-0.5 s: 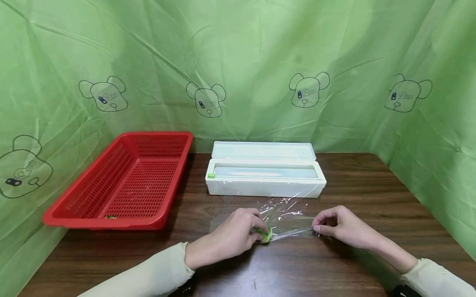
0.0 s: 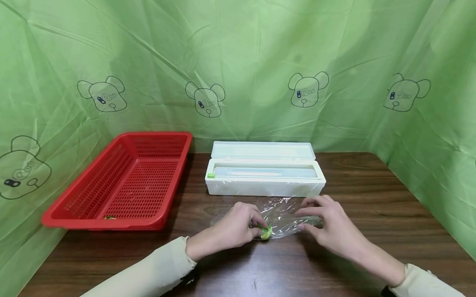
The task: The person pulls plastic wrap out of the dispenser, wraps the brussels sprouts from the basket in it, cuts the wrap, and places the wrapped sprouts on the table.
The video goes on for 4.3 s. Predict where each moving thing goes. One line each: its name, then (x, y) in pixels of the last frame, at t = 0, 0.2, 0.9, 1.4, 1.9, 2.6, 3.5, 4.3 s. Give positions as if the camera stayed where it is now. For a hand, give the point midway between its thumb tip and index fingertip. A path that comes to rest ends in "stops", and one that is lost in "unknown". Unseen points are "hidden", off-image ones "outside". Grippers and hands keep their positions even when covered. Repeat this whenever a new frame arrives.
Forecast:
brussels sprout: (266, 233) (266, 232) (263, 229) (263, 226) (264, 224) (263, 219) (263, 212) (264, 207)
clear plastic wrap sheet: (274, 219) (271, 219) (269, 215) (264, 215) (265, 213) (265, 208) (263, 205) (264, 202)
left hand: (264, 233) (264, 232) (262, 227) (260, 229) (263, 225) (261, 218) (261, 212) (261, 207)
right hand: (297, 225) (282, 235) (264, 232) (263, 227) (264, 222) (264, 222) (264, 209) (265, 209)

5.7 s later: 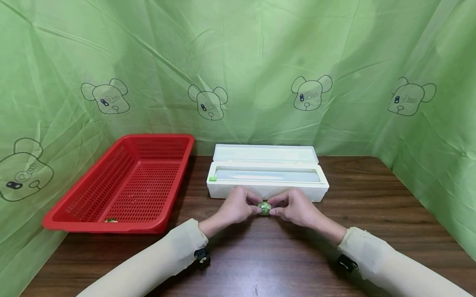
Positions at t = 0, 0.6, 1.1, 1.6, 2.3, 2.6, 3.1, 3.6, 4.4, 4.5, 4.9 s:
green sliding cutter tab: (213, 179) (213, 179) (213, 179) (212, 179) (211, 181) (211, 181) (213, 181) (214, 182) (229, 181) stops
left hand: (261, 209) (257, 205) (212, 184) (214, 179) (213, 182) stops
right hand: (268, 212) (268, 212) (250, 192) (213, 181) (208, 182) (208, 183) (211, 183) (214, 184) (229, 183) stops

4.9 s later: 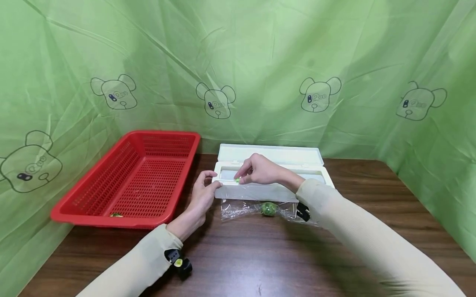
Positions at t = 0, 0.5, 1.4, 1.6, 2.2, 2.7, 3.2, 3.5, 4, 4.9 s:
clear plastic wrap sheet: (267, 207) (267, 207) (267, 207) (267, 207) (267, 207) (267, 207) (267, 207) (267, 207) (267, 207) (285, 207)
green sliding cutter tab: (239, 180) (258, 181) (282, 182) (290, 183) (302, 183) (321, 184) (328, 184) stops
left hand: (217, 181) (217, 181) (217, 181) (217, 181) (217, 181) (217, 181) (217, 181) (217, 181) (219, 181) (225, 186)
right hand: (237, 183) (258, 184) (282, 185) (289, 185) (302, 185) (320, 186) (328, 187) (327, 184) (322, 191) (323, 193)

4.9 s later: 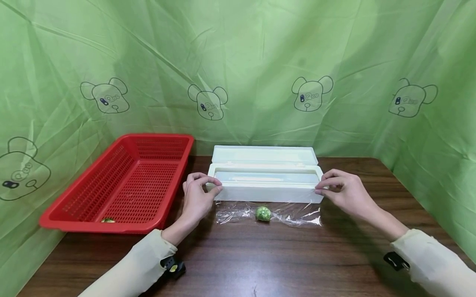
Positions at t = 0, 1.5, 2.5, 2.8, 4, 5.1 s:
clear plastic wrap sheet: (268, 209) (268, 215) (269, 222) stops
left hand: (219, 188) (217, 194) (216, 213) (219, 214) (222, 219) (256, 223)
right hand: (317, 193) (320, 200) (318, 220) (316, 224) (310, 224) (276, 226)

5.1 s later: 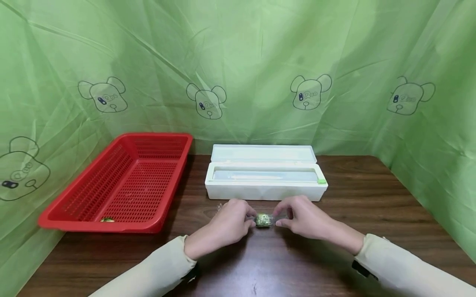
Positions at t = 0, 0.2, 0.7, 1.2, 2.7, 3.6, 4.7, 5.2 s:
brussels sprout: (263, 220) (263, 218) (263, 219) (267, 228) (267, 229) stops
clear plastic wrap sheet: (265, 220) (264, 218) (265, 220) (270, 232) (270, 232) (273, 235) (268, 223) (265, 224)
right hand: (275, 224) (273, 224) (271, 233) (275, 243) (274, 242) (287, 241) (276, 230) (274, 234)

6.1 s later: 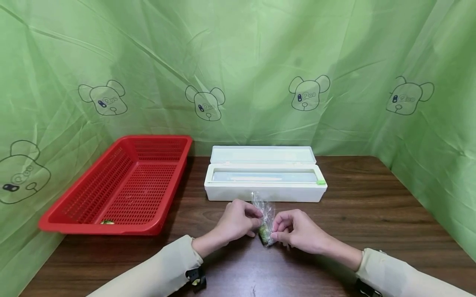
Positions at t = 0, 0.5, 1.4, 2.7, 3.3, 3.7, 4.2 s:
clear plastic wrap sheet: (265, 224) (267, 223) (268, 224) (271, 227) (270, 234) (270, 237) (271, 239)
left hand: (262, 223) (267, 226) (265, 231) (271, 230) (267, 231) (264, 232) (265, 241)
right hand: (273, 239) (274, 237) (267, 218) (272, 220) (271, 235) (272, 241) (272, 241)

